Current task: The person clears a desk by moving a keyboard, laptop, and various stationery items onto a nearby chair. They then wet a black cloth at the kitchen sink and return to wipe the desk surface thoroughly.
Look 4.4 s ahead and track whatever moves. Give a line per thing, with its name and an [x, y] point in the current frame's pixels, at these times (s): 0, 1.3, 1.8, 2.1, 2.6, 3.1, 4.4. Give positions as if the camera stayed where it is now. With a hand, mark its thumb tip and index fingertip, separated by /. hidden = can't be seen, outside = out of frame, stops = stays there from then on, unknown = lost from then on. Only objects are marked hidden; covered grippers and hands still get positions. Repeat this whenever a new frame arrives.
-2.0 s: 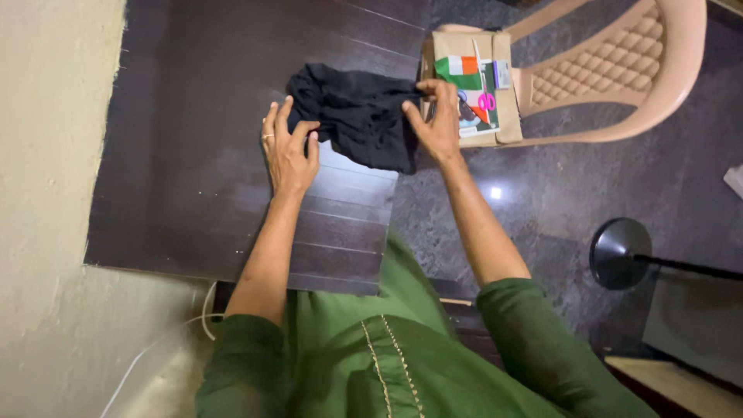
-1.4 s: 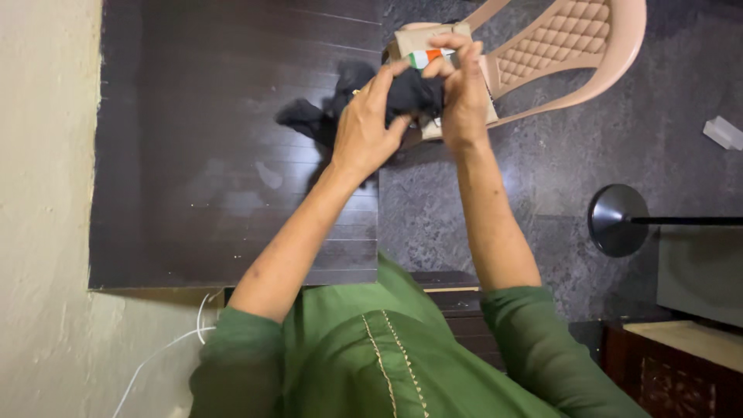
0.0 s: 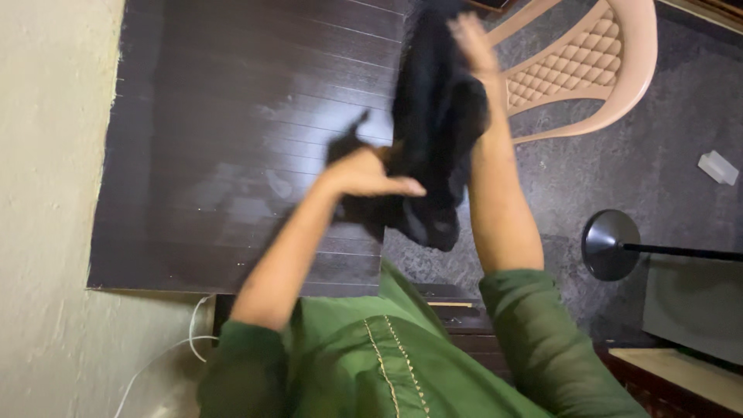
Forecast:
black cloth: [432, 134] [331, 103] [327, 66] [323, 53] [286, 41] [301, 40] [363, 109]
left hand: [409, 190]/[400, 153] [235, 81]/[224, 75] [233, 75]/[225, 73] [232, 73]/[223, 72] [234, 73]/[224, 76] [240, 77]/[233, 87] [233, 32]/[232, 37]
right hand: [453, 42]/[441, 25] [279, 122]/[264, 81] [275, 77]/[265, 29] [257, 34]/outside [205, 29]/outside outside [333, 38]/outside

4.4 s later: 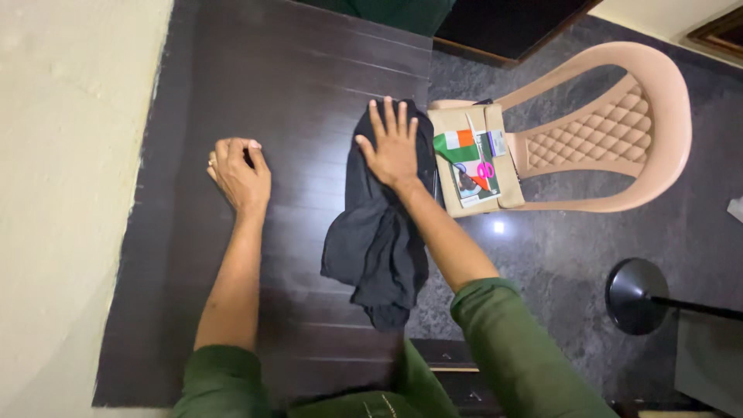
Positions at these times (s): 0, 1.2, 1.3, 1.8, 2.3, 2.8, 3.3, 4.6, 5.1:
black cloth: [383, 211] [390, 123] [381, 113] [309, 76] [392, 105] [356, 208] [308, 268] [360, 256] [381, 193]
left hand: [254, 143]/[253, 147] [244, 95]/[234, 92] [243, 95]/[233, 93] [240, 94]/[231, 90] [242, 98]/[235, 94] [275, 174]/[271, 171] [198, 274]/[192, 274] [253, 272]/[248, 270] [307, 218]/[302, 217]
right hand: [354, 142]/[368, 103] [369, 30]/[392, 9] [343, 26]/[363, 8] [210, 47]/[208, 5] [355, 69]/[376, 37] [300, 209]/[303, 167] [228, 295]/[218, 248] [308, 261]/[313, 221] [338, 170]/[345, 128]

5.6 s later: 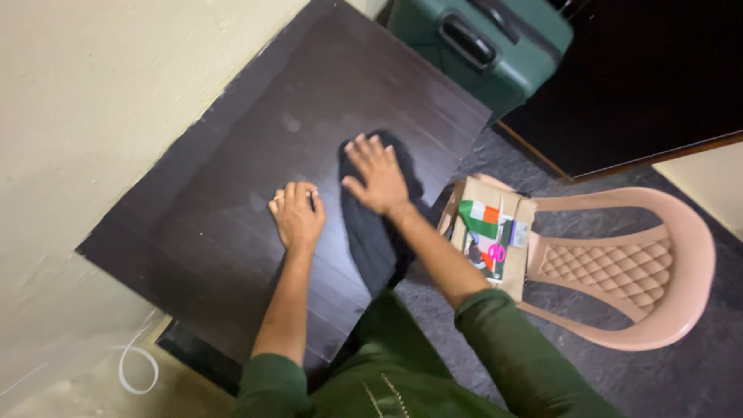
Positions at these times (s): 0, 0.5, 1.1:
black cloth: [378, 207] [365, 213] [451, 137]
right hand: [344, 184]/[350, 147] [326, 215]/[324, 178] [429, 124]/[442, 92]

